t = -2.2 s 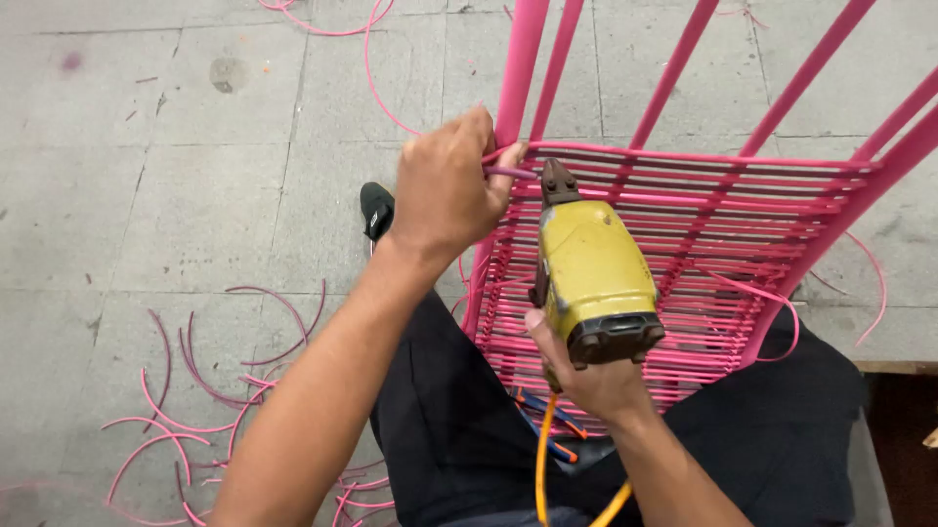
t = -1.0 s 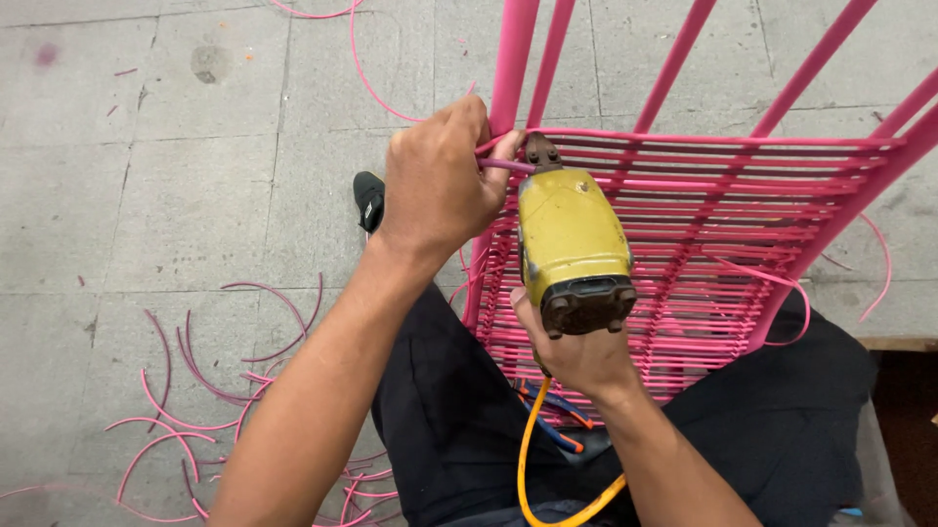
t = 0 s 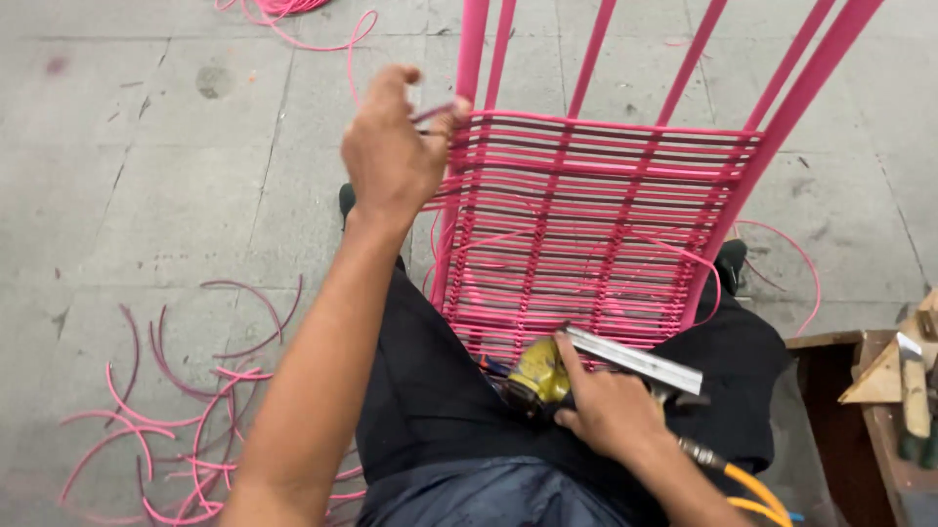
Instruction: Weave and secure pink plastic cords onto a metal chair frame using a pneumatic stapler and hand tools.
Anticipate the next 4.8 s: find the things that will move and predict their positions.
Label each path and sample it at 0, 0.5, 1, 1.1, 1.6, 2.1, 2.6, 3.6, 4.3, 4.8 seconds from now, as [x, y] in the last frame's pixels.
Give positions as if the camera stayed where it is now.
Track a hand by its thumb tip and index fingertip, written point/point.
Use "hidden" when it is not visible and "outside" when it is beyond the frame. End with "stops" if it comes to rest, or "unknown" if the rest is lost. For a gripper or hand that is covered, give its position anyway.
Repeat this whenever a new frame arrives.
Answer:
yellow pneumatic stapler: [586, 381] [590, 390] [587, 364] [587, 363] [598, 397] stops
short purple cord piece: [432, 113] hidden hidden hidden [449, 113] [445, 134] [441, 142] hidden hidden hidden
left hand: [465, 101]/[412, 78] [495, 165]/[533, 97] [441, 95]/[436, 110] [434, 92]/[428, 99] [458, 96]/[456, 92] [445, 100]/[442, 91] [441, 114]/[445, 110] [530, 169]/[544, 120] [572, 198]/[577, 150] [588, 289]/[597, 244]
right hand: [560, 421]/[565, 331] [563, 433]/[567, 354] [560, 404]/[571, 348] [559, 401]/[570, 348] [581, 357]/[574, 299] [510, 131]/[502, 89] [509, 148]/[499, 105] [738, 159]/[800, 133] [688, 152]/[768, 126] [691, 206]/[729, 180]

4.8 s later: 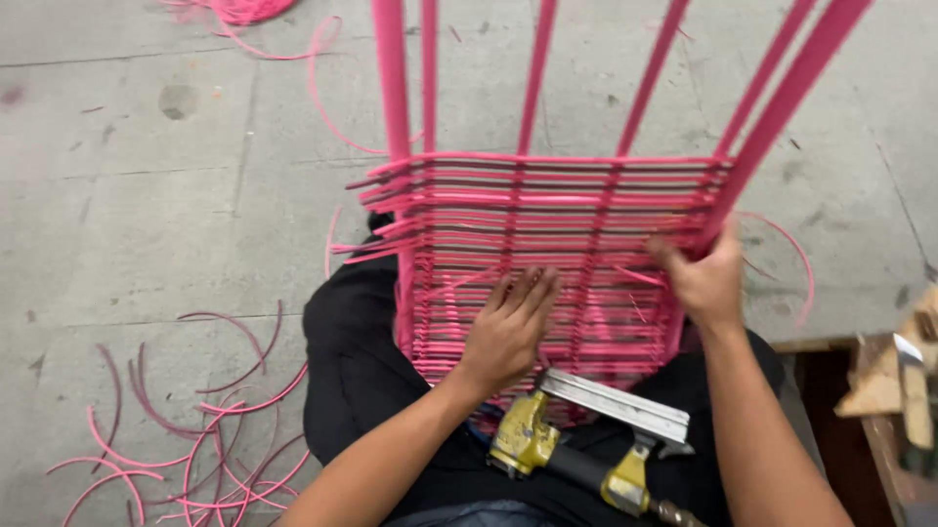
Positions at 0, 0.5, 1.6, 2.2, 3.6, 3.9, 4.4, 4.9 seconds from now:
pink metal chair frame with woven cords: [554, 212] [550, 217] [578, 217] [586, 227] stops
left hand: [550, 324]/[555, 277] [521, 380]/[531, 368] [497, 346]/[493, 343] [501, 349]/[499, 351] stops
right hand: [653, 233]/[691, 202] [632, 318]/[636, 301] [640, 320]/[640, 301] [638, 323]/[639, 307] stops

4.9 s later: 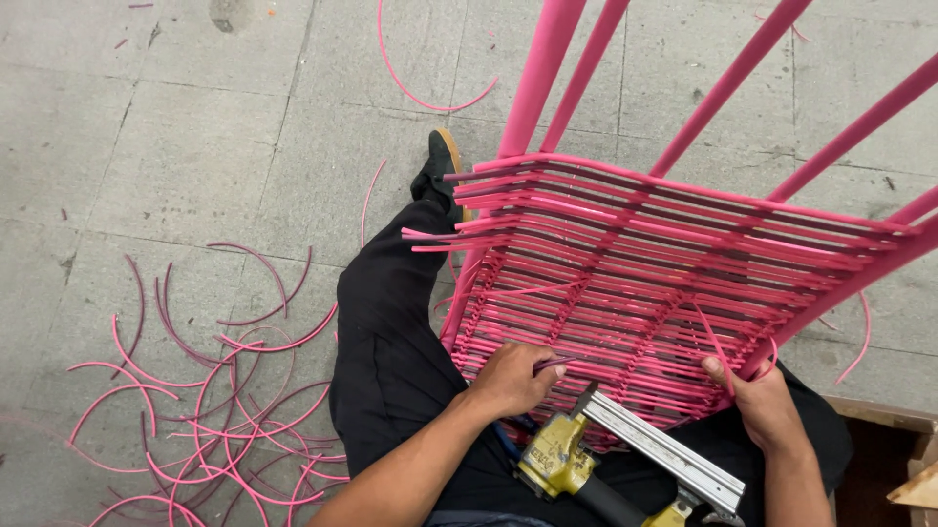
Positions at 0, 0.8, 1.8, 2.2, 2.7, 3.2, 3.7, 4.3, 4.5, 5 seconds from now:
pink metal chair frame with woven cords: [670, 242] [660, 240] [646, 250] [635, 244] [630, 248] [631, 250] [631, 251] [646, 248] [655, 238] [661, 215]
left hand: [563, 371]/[556, 371] [561, 378]/[552, 377] [566, 383]/[555, 383] [568, 382]/[554, 389] [568, 383]/[560, 390] [569, 383]/[563, 388] [570, 381]/[560, 389] [566, 380]/[554, 386] [567, 373]/[556, 381] [558, 367]/[548, 364]
right hand: [710, 364]/[709, 346] [706, 361]/[704, 343] [703, 365]/[706, 347] [702, 364]/[706, 342] [704, 367]/[705, 347] [704, 368]/[704, 349] [703, 370]/[704, 348] [701, 366]/[702, 344] [704, 358]/[705, 339] [702, 345]/[704, 315]

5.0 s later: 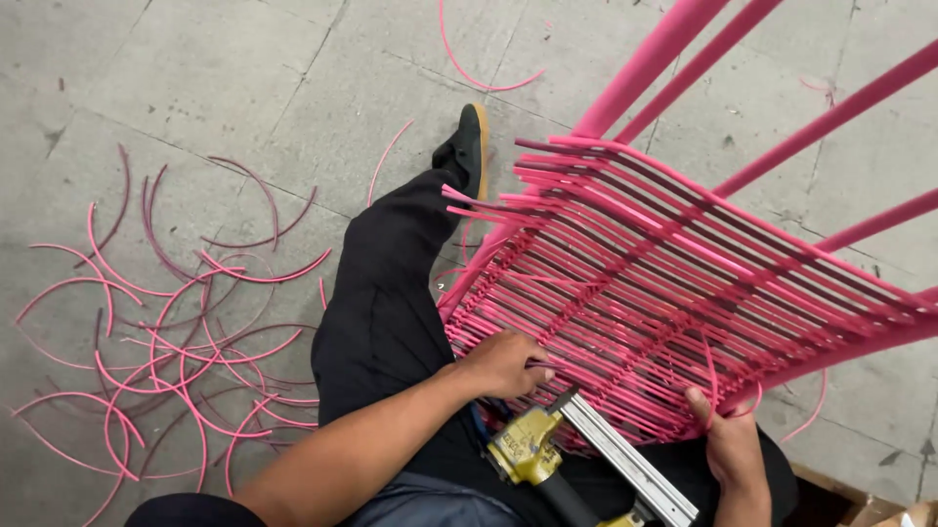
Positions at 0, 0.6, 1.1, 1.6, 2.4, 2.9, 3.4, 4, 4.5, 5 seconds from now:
pink metal chair frame with woven cords: [682, 256] [676, 275] [656, 292] [644, 291] [651, 278] stops
short purple cord piece: [539, 365] [542, 372] stops
left hand: [550, 378]/[540, 374] [555, 384]/[539, 388] [557, 393]/[545, 396] [562, 394]/[543, 402] [561, 391]/[545, 398] stops
right hand: [690, 391]/[698, 362] [693, 397]/[697, 376] [686, 413]/[690, 393] [685, 415]/[689, 396] [692, 406]/[698, 386] stops

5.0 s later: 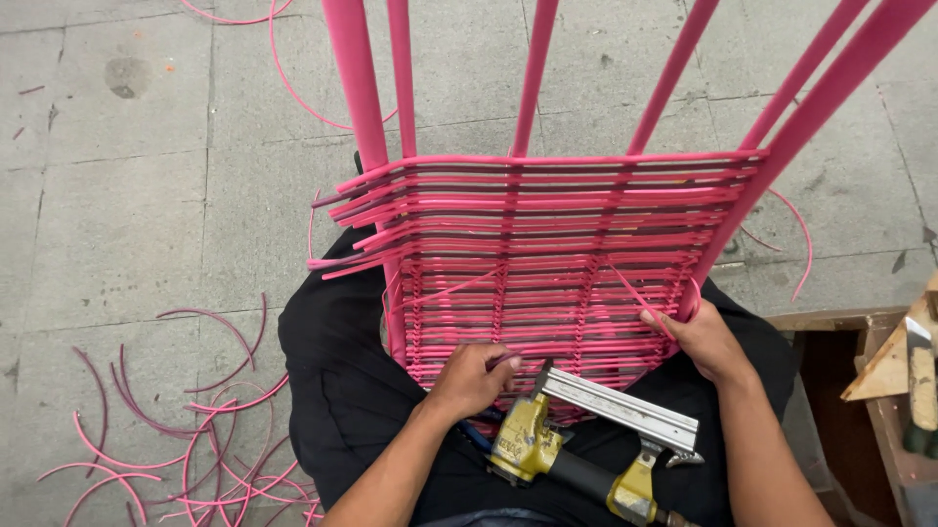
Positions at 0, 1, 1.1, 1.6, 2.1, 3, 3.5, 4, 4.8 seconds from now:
short purple cord piece: [501, 359] [431, 292] [437, 297] [463, 293] [477, 332] [522, 334] [513, 339] [490, 331] [451, 329]
thin pink weaving cord: [450, 288] [415, 280] [417, 284] [477, 257] [492, 291] [545, 292] [542, 288] [523, 277] [493, 275]
thin pink weaving cord: [635, 293] [613, 277] [609, 278] [609, 283] [612, 288] [594, 278] [591, 281] [600, 273] [600, 285]
left hand: [519, 361]/[515, 372] [443, 278]/[467, 266] [449, 284]/[471, 271] [477, 281]/[495, 297] [493, 323]/[509, 342] [542, 329]/[543, 349] [535, 333]/[537, 354] [510, 327]/[516, 353] [473, 320]/[490, 346]
right hand: [644, 314]/[646, 291] [621, 301]/[613, 301] [612, 293]/[599, 294] [563, 278]/[567, 289] [568, 306]/[583, 313] [582, 276]/[573, 285] [566, 291]/[566, 301] [557, 295]/[561, 305] [536, 325]/[551, 327]

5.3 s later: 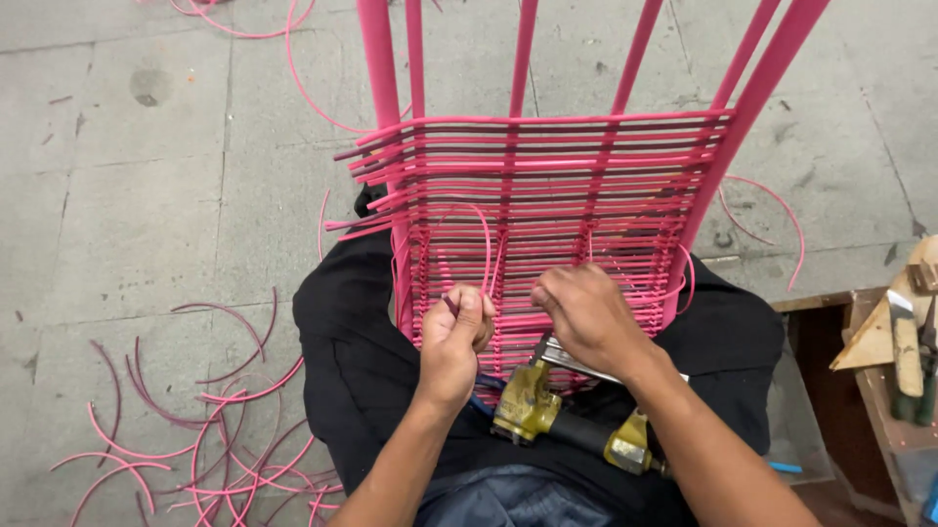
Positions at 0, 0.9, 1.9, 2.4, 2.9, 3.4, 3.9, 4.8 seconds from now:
pink metal chair frame with woven cords: [551, 179] [554, 193] [542, 231] [538, 268] [558, 202] [548, 197] stops
short purple cord piece: [450, 303] hidden [485, 340] [489, 340] [493, 341] [498, 341] [533, 350] [588, 365]
thin pink weaving cord: [487, 249] [380, 301] [449, 278] stops
thin pink weaving cord: [591, 263] [647, 272] stops
left hand: [470, 294]/[488, 314] [442, 303]/[471, 313] [498, 331]/[513, 340] [482, 345]/[496, 354] [494, 317]/[505, 329] [514, 336]/[513, 337] [522, 387]/[532, 376] [532, 375]/[526, 381]
right hand: [534, 295]/[545, 299] [671, 193]/[657, 189] [654, 235]/[648, 223] [641, 210]/[639, 193] [662, 219]/[657, 194] [624, 371]/[625, 331] [520, 372]/[521, 363] [572, 365]/[550, 374]

